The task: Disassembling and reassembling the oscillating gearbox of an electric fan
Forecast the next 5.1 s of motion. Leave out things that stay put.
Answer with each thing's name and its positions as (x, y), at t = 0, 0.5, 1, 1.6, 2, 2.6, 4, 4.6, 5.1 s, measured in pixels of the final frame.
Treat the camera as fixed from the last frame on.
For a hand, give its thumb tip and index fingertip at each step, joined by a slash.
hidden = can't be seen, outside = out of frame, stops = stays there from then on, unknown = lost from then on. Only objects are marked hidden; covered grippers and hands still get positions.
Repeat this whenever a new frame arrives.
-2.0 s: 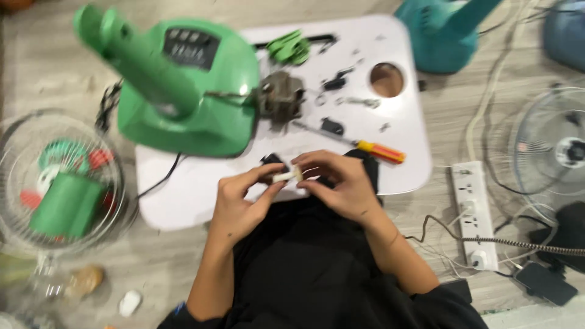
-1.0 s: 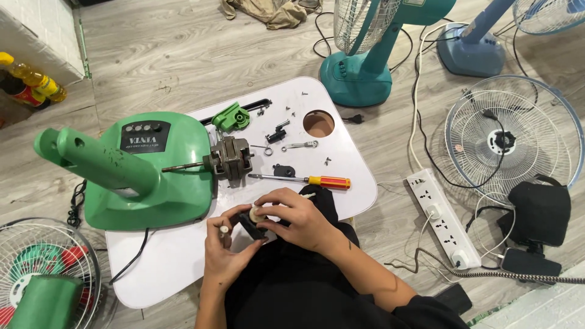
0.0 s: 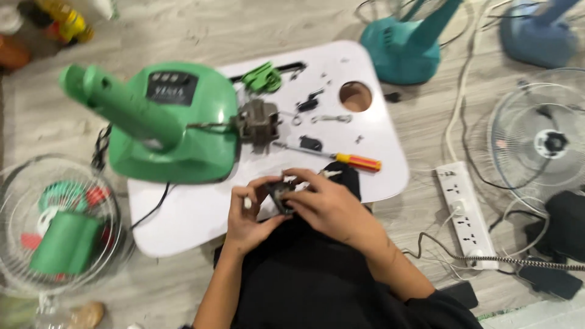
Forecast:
black plastic gearbox housing: (282, 196) (277, 194) (281, 191) (306, 180) (302, 180) (288, 186) (289, 197) (303, 176) (295, 192)
white plastic pin: (248, 203) (242, 206) (247, 208) (272, 186) (268, 183) hidden hidden (286, 184) (286, 186)
left hand: (290, 215)/(257, 204) (288, 214)/(250, 205) (293, 217)/(253, 206) (274, 188)/(276, 177) (273, 185)/(268, 164) (271, 182)/(279, 155) (279, 198)/(278, 193) (288, 192)/(284, 179) (282, 176)/(295, 179)
right hand: (289, 200)/(288, 195) (278, 212)/(277, 186) (282, 209)/(280, 189) (318, 192)/(305, 173) (307, 199)/(303, 180) (289, 202)/(295, 181) (287, 208)/(290, 193) (303, 187)/(304, 176) (291, 204)/(292, 192)

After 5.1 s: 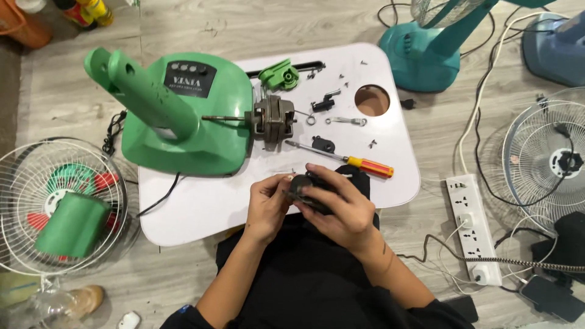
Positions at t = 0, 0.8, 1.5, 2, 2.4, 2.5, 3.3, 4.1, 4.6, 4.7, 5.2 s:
black plastic gearbox housing: (303, 189) (314, 176) (272, 174) (275, 175) (277, 177) (276, 177) (285, 176) (288, 178) (293, 179) (296, 179) (299, 180)
small cream plastic gear: hidden hidden (269, 173) (273, 169) (276, 171) (275, 171) (284, 171) hidden hidden hidden hidden
white plastic pin: (293, 183) (292, 186) (250, 169) hidden hidden hidden hidden (276, 166) (280, 168) stops
left hand: (290, 173)/(303, 176) (298, 189)/(296, 176) (256, 174)/(257, 166) (262, 172)/(269, 164) (264, 173)/(273, 166) (264, 172)/(273, 167) (269, 170)/(277, 167) (276, 170)/(283, 167) (278, 172)/(281, 174) (280, 172)/(283, 174) (285, 174)/(288, 174)
right hand: (298, 202)/(301, 189) (318, 184)/(317, 171) (328, 168)/(327, 163) (319, 175)/(317, 173) (318, 187)/(320, 185) (319, 186)/(320, 183) (306, 181)/(308, 183) (291, 174)/(287, 176) (296, 175)/(297, 177) (298, 173)/(298, 174) (308, 170)/(306, 169)

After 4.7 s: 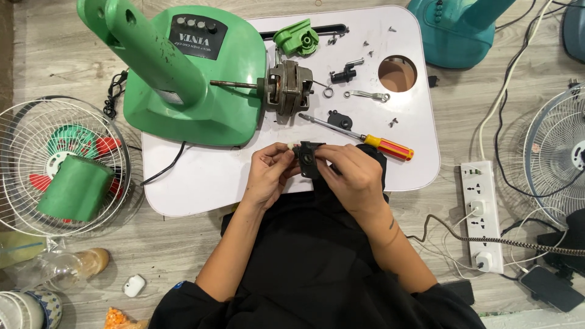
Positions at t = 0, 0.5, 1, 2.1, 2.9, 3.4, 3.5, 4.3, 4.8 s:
black plastic gearbox housing: (309, 158) (312, 159) (307, 157) (280, 145) (283, 145) (284, 145) (283, 145) (263, 146) (261, 144)
white plastic pin: (291, 146) (294, 147) (292, 143) hidden (264, 132) (264, 132) (264, 131) (246, 129) (242, 129)
red and yellow screwdriver: (364, 138) (364, 138) (364, 138) (380, 142) (358, 164) (359, 163) (359, 163) (334, 168) (330, 178)
left hand: (291, 149)/(294, 152) (296, 152)/(300, 152) (294, 148)/(300, 142) (270, 142)/(276, 132) (266, 137)/(274, 129) (267, 136)/(273, 129) (266, 136)/(272, 129) (245, 134)/(253, 127) (241, 135)/(250, 127)
right hand: (314, 153)/(314, 154) (325, 150)/(323, 148) (320, 153)/(318, 148) (392, 151)/(388, 139) (375, 175)/(368, 162) (378, 172)/(370, 161) (377, 171)/(370, 160) (355, 177)/(351, 167) (343, 192)/(341, 177)

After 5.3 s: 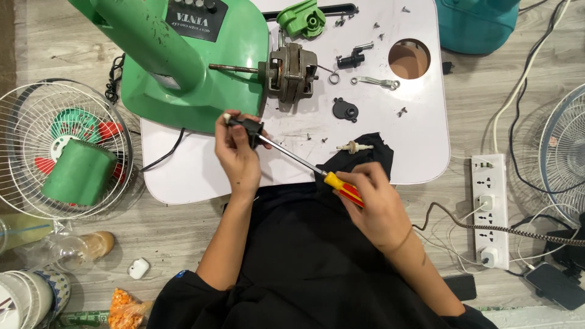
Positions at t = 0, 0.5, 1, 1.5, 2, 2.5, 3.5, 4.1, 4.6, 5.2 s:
black plastic gearbox housing: (249, 131) (240, 127) (236, 119) (240, 120) (239, 120) stops
white plastic pin: (227, 118) (218, 113) (211, 105) (217, 104) (215, 104) (214, 106) (210, 105) (212, 105) stops
red and yellow screwdriver: (323, 173) (313, 168) (310, 158) (316, 155) (311, 158) (307, 168) (313, 156) (313, 155) (312, 153) (308, 162)
left hand: (233, 126)/(238, 115) (223, 118)/(229, 109) (216, 109)/(222, 101) (219, 108)/(228, 100) (219, 109)/(226, 104) (220, 109)/(226, 104) (213, 112)/(220, 104) (220, 112)/(223, 105) (214, 109)/(224, 107) (210, 110)/(222, 108)
right hand: (339, 190)/(338, 174) (330, 185)/(335, 172) (327, 172)/(336, 162) (333, 168)/(341, 157) (327, 177)/(336, 161) (321, 196)/(319, 169) (330, 173)/(334, 157) (331, 172)/(328, 156) (333, 169)/(334, 152) (327, 180)/(329, 161)

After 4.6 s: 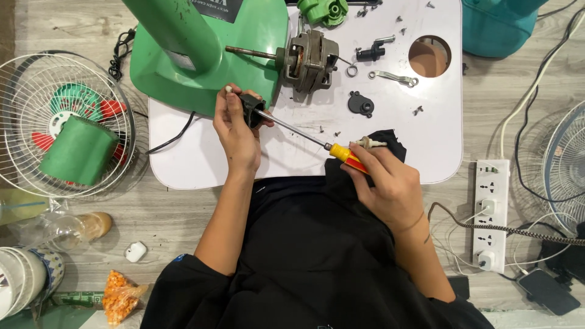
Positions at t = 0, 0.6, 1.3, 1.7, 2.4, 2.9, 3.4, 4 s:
black plastic gearbox housing: (251, 109) (250, 111) (253, 112) (248, 111) (251, 112) (256, 112) (265, 108) (265, 113)
white plastic pin: (229, 89) (229, 90) (230, 93) (225, 92) (228, 93) (234, 91) (246, 90) (246, 92)
red and yellow screwdriver: (326, 146) (322, 155) (326, 157) (320, 154) (320, 160) (322, 161) (328, 159) (327, 165)
left hand: (228, 94)/(238, 93) (224, 95)/(235, 94) (231, 96)/(239, 95) (228, 94)/(233, 92) (235, 97)/(238, 94) (242, 92)/(245, 92) (260, 90)/(257, 90) (261, 93)/(262, 94)
right hand: (347, 163)/(350, 146) (341, 174)/(345, 155) (348, 166)/(334, 158) (334, 172)/(335, 154) (331, 177)/(331, 157) (334, 178)/(336, 159) (337, 176)/(341, 159) (338, 185)/(338, 165)

